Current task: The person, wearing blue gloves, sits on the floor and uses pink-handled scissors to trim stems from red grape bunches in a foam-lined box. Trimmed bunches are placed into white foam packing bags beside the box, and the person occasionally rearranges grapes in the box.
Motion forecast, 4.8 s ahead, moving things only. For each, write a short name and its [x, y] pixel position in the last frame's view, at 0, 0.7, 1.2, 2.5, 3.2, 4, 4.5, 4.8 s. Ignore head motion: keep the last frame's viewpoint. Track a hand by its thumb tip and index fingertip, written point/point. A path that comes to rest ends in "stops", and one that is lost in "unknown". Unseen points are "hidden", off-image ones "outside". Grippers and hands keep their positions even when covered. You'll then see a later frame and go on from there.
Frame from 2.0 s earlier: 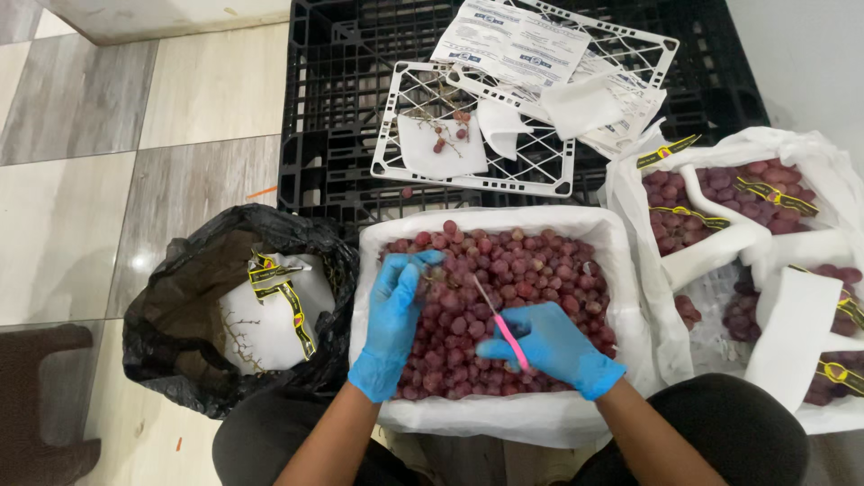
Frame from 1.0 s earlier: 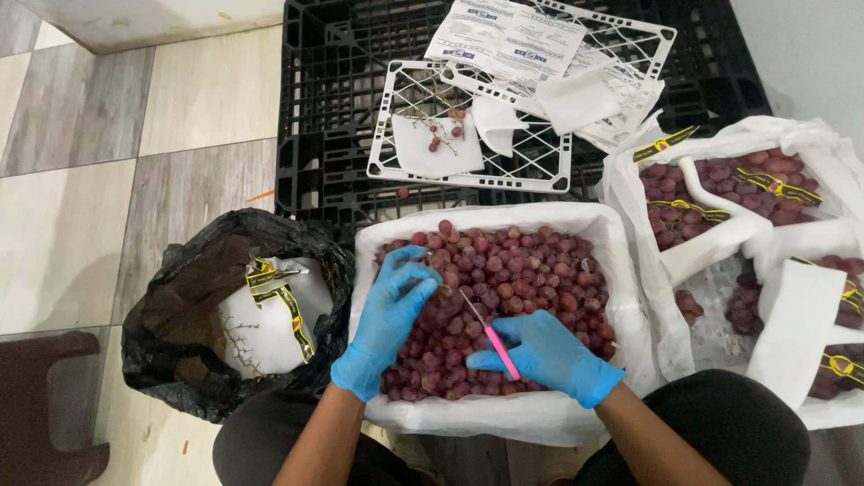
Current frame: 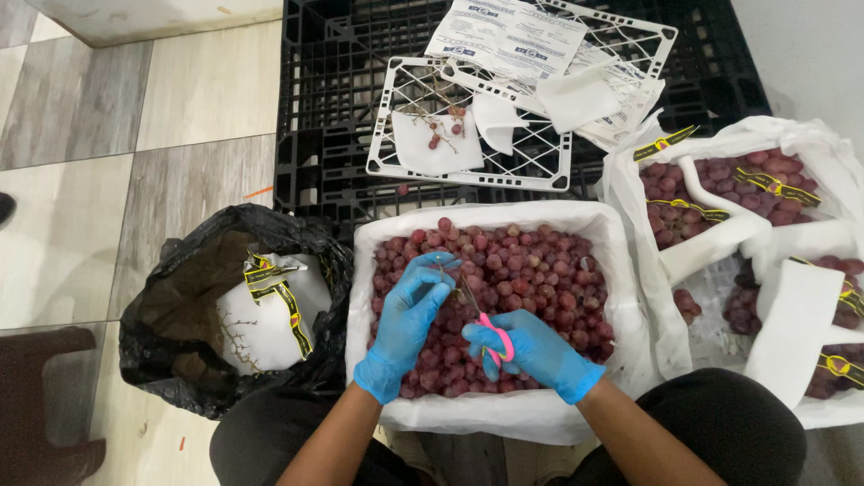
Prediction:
pink-handled scissors: [486, 324] [481, 326] [485, 335] [516, 314] [503, 311] [514, 305] [508, 302] [506, 293]
left hand: [446, 291]/[452, 290] [438, 287]/[444, 289] [444, 288]/[448, 290] [422, 275]/[431, 272] [442, 282]/[450, 286] [449, 281]/[456, 284] stops
right hand: [469, 330]/[475, 358] [466, 335]/[474, 364] [464, 364]/[510, 368] [496, 332]/[527, 349] [480, 325]/[512, 336] [492, 319]/[523, 333] [486, 310]/[512, 334] [484, 303]/[515, 327]

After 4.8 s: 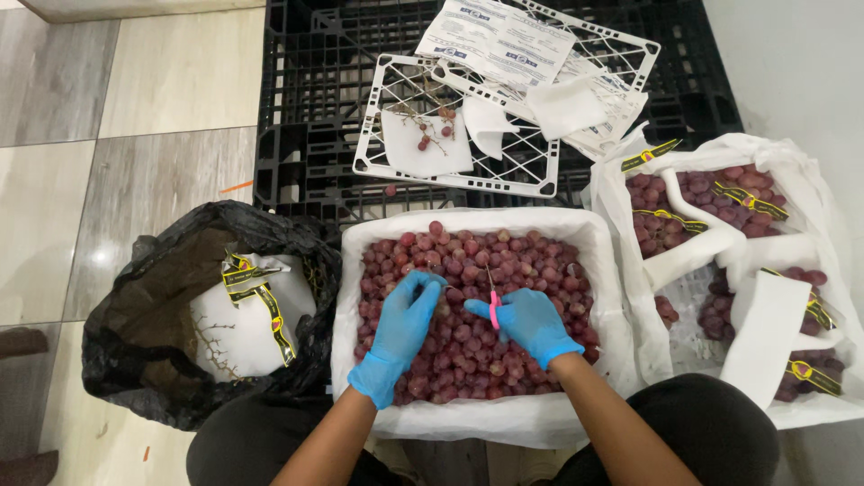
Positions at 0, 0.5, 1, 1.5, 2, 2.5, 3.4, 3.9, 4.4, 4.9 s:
pink-handled scissors: [493, 297] [498, 291] [481, 310] [467, 333] [468, 327] [477, 316] [474, 314] [473, 341] [472, 328] [475, 334]
short grape stem with few grapes: [447, 288] [429, 287] [429, 278] [433, 289] [439, 289] [439, 286] [434, 287] [437, 299] [434, 288] [430, 285]
left hand: [437, 286]/[443, 287] [421, 285]/[417, 283] [415, 278]/[417, 276] [424, 284]/[425, 290] [434, 293]/[437, 297] [429, 286]/[435, 291] [423, 280]/[428, 284] [431, 301]/[436, 304] [429, 294]/[435, 295] [426, 286]/[431, 288]
right hand: [471, 307]/[500, 331] [474, 300]/[505, 315] [463, 333]/[478, 337] [452, 359]/[484, 368] [452, 355]/[486, 359] [462, 334]/[475, 347] [458, 337]/[475, 343] [460, 366]/[490, 376] [459, 354]/[480, 361] [459, 353]/[478, 369]

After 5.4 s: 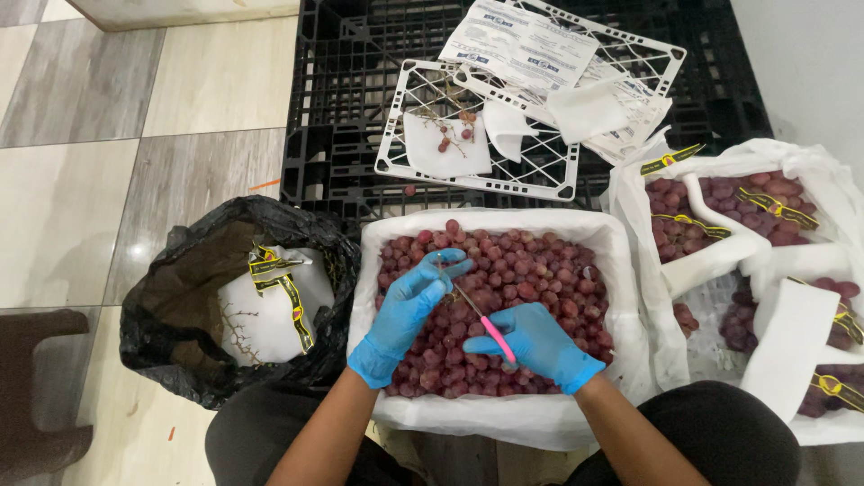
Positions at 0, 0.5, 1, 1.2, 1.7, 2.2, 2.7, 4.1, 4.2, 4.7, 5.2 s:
pink-handled scissors: [486, 323] [489, 343] [481, 340] [478, 344] [477, 331] [479, 337] [474, 337] [504, 308] [502, 306] [513, 299] [480, 333]
short grape stem with few grapes: [445, 281] [440, 284] [440, 286] [437, 283] [436, 278] [431, 289] [439, 291] [458, 281] [467, 279] [444, 287] [434, 284]
left hand: [442, 289]/[448, 291] [433, 285]/[441, 287] [431, 276]/[438, 280] [426, 274]/[433, 278] [418, 275]/[427, 279] [413, 280]/[424, 282] [429, 295]/[433, 300] [441, 288]/[445, 291] [450, 294]/[455, 295] [417, 275]/[425, 280] [394, 274]/[406, 279]
right hand: [468, 349]/[493, 353] [474, 377]/[519, 365] [464, 373]/[494, 351] [462, 377]/[493, 352] [461, 351]/[474, 364] [465, 359]/[482, 372] [456, 359]/[476, 372] [493, 325]/[503, 342] [492, 322]/[499, 342] [503, 311]/[500, 330] [467, 354]/[473, 366]

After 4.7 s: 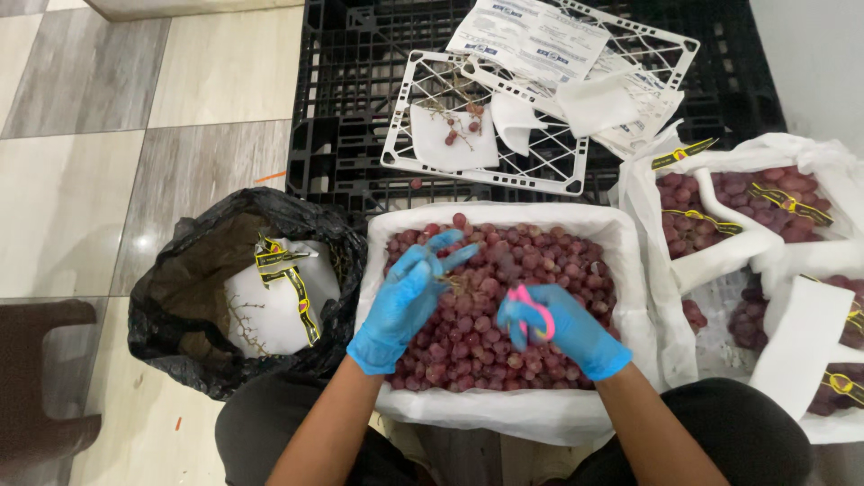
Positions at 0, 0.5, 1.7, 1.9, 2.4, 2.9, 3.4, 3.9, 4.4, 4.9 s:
pink-handled scissors: [520, 294] [487, 328] [508, 316] [511, 308] [525, 291] [494, 318] [486, 325] [499, 322] stops
long-stemmed red grape sprig: hidden hidden hidden hidden [439, 269] [427, 260] [444, 264] [445, 267] [459, 273] [465, 279]
left hand: [424, 269]/[432, 274] [401, 268]/[413, 273] [436, 263]/[444, 267] [454, 289]/[450, 273] [434, 273]/[432, 268] [409, 250]/[418, 247] [432, 261]/[440, 251] [423, 258]/[432, 249] [448, 271]/[454, 268] [459, 280]/[463, 280]
right hand: [510, 306]/[506, 325] [473, 349]/[479, 360] [492, 336]/[522, 347] [494, 332]/[522, 336] [501, 305]/[527, 317] [483, 339]/[489, 349] [478, 347]/[481, 356] [486, 346]/[495, 354] [482, 349]/[526, 335] [482, 348]/[523, 333]

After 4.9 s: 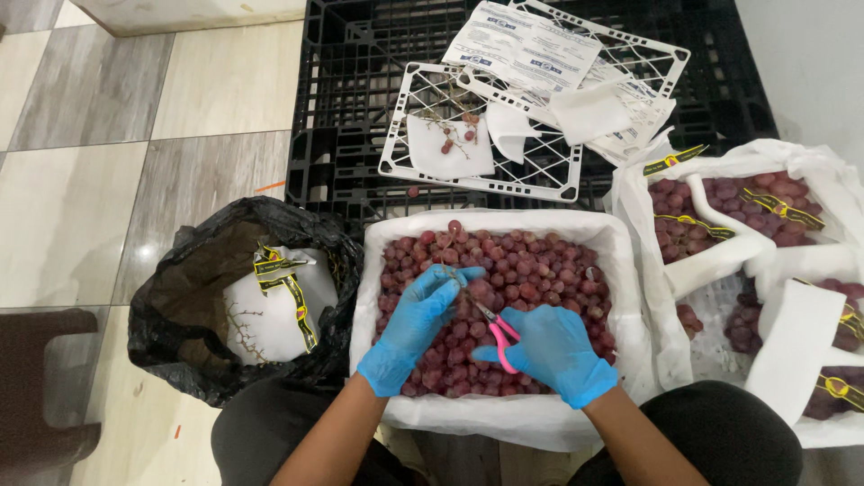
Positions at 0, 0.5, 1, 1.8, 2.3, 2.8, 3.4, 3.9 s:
pink-handled scissors: [495, 324] [483, 327] [481, 333] [482, 350] [468, 336] [471, 328] [472, 344] [470, 350]
long-stemmed red grape sprig: [462, 285] [448, 282] [433, 283] [421, 285] [423, 287] [427, 293] [426, 295] [416, 284]
left hand: [455, 286]/[459, 286] [435, 277]/[443, 273] [421, 283]/[432, 278] [394, 275]/[403, 270] [400, 285]/[412, 279] [410, 285]/[420, 283] [414, 284]/[428, 281] [389, 270]/[402, 263]
right hand: [479, 354]/[519, 338] [467, 355]/[494, 347] [466, 364]/[483, 368] [473, 378]/[485, 387] [452, 360]/[465, 366] [451, 352]/[480, 361] [455, 382]/[489, 355] [458, 375]/[472, 385]

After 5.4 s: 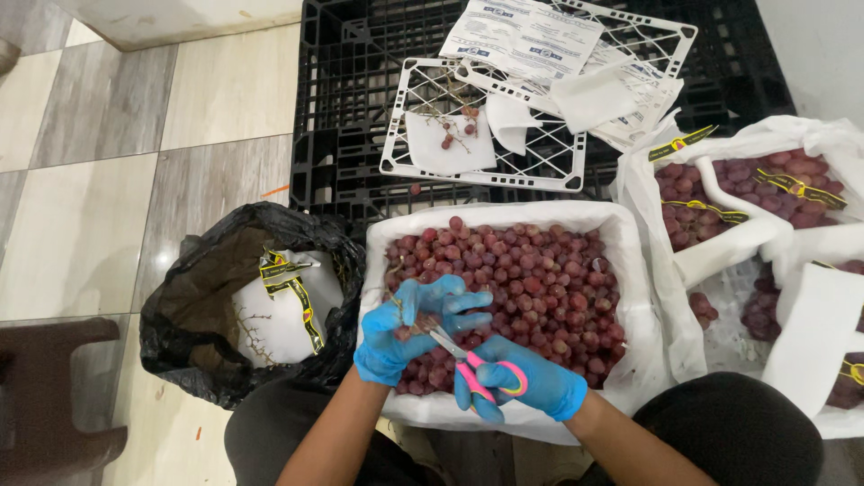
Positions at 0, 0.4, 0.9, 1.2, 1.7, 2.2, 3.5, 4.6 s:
pink-handled scissors: [467, 362] [467, 351] [534, 291] [550, 286] [781, 281] [693, 310] [513, 332] [523, 340]
long-stemmed red grape sprig: [416, 323] [427, 313] [421, 258] [437, 186] [459, 125] stops
small red grape cluster: [702, 309] [702, 309] [702, 309] [702, 309] [702, 309] [689, 312] [466, 287] [485, 315]
left hand: [398, 315]/[407, 317] [414, 304]/[430, 296] [423, 240]/[431, 234] [457, 155]/[462, 162] [456, 222]/[449, 191] [443, 304]/[444, 271] [440, 264]/[462, 249] [481, 287]/[505, 276]
right hand: [482, 373]/[467, 403] [457, 370]/[465, 383] [509, 311]/[532, 319] [525, 300]/[564, 304] [732, 280]/[775, 261] [681, 287]/[693, 279] [501, 362]/[528, 330] [519, 371]/[551, 343]

